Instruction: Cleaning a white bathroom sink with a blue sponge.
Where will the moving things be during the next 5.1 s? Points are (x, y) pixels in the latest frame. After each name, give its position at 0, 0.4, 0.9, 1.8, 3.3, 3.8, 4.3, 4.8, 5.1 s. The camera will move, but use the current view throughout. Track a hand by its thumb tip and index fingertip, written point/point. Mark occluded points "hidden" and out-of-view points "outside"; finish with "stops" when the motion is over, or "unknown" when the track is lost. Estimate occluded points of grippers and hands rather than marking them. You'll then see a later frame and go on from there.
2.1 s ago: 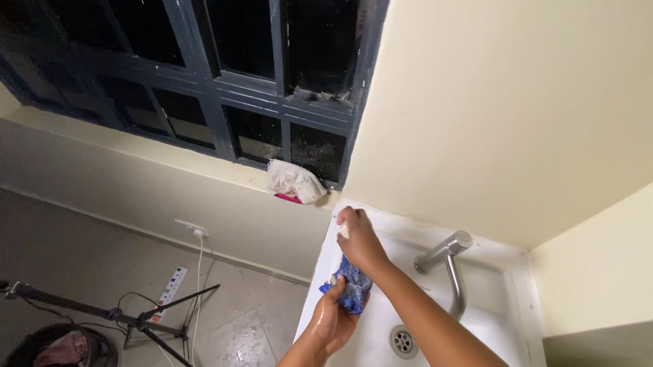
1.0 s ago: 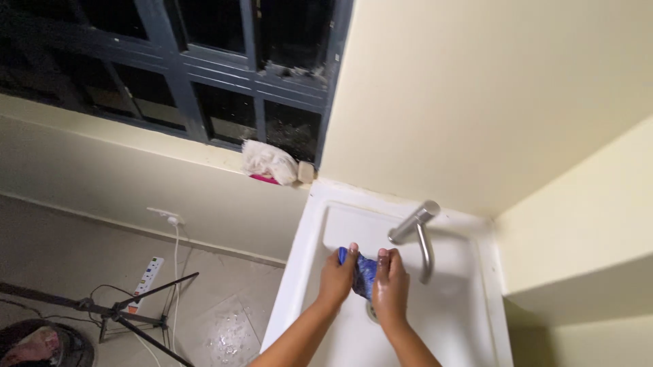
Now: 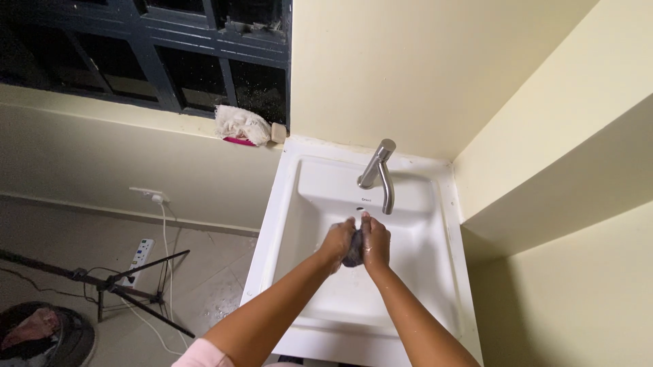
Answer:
blue sponge: (354, 248) (349, 272) (364, 260) (350, 232) (374, 272) (402, 244) (351, 244) (329, 270) (307, 257)
left hand: (347, 218)/(356, 233) (345, 236)/(332, 242) (298, 249)/(306, 246) (287, 236)/(295, 198) (278, 236)/(290, 200) (280, 246)/(286, 206) (282, 244)/(289, 206) stops
right hand: (360, 214)/(356, 225) (346, 277)/(348, 271) (361, 290)/(352, 263) (328, 260)/(334, 229) (357, 307)/(359, 268) (372, 249)/(399, 233) (328, 280)/(342, 244) (330, 273)/(317, 270) (304, 256)/(304, 244)

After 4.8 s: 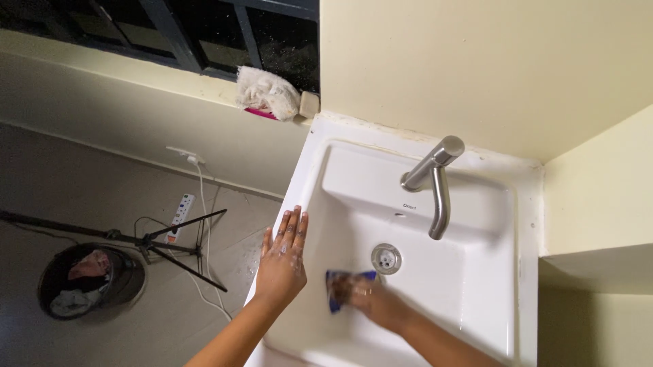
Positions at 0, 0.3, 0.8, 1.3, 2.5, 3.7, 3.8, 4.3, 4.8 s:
blue sponge: (345, 286) (320, 266) (381, 332) (362, 330) (364, 271) (328, 172) (376, 171) (455, 212) (435, 188)
left hand: (289, 255)/(301, 212) (290, 252)/(302, 209) (285, 251)/(299, 209) (285, 244)/(298, 204) (288, 251)/(302, 207) (286, 252)/(296, 203) (289, 250)/(296, 202) (311, 216)/(328, 176) (334, 218)/(367, 169)
right hand: (345, 292)/(331, 284) (318, 263)/(318, 250) (393, 340)/(379, 334) (370, 326)/(365, 319) (369, 302)/(367, 266) (329, 196)/(339, 167) (341, 184)/(358, 163) (440, 234)/(444, 212) (432, 207)/(449, 202)

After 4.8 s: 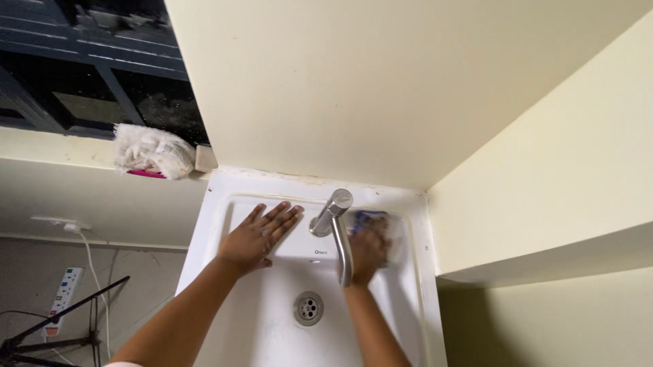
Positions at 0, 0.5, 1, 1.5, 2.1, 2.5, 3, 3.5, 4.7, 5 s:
blue sponge: (367, 222) (343, 243) (381, 232) (380, 224) (342, 234) (359, 235) (382, 236) (368, 226) (308, 252) (316, 262)
left hand: (270, 272)/(298, 216) (294, 276)/(300, 212) (294, 273)/(302, 211) (293, 267)/(305, 209) (292, 265)/(304, 210) (294, 269)/(308, 223) (296, 272)/(311, 224) (297, 271)/(309, 224) (279, 270)/(277, 217) (270, 262)/(279, 213)
right hand: (367, 242)/(382, 234) (350, 264)/(354, 246) (365, 250)/(372, 229) (373, 253)/(379, 240) (361, 251)/(365, 237) (346, 250)/(354, 231) (375, 244)/(393, 225) (364, 236)/(369, 230) (305, 257)/(315, 242) (314, 270)/(311, 256)

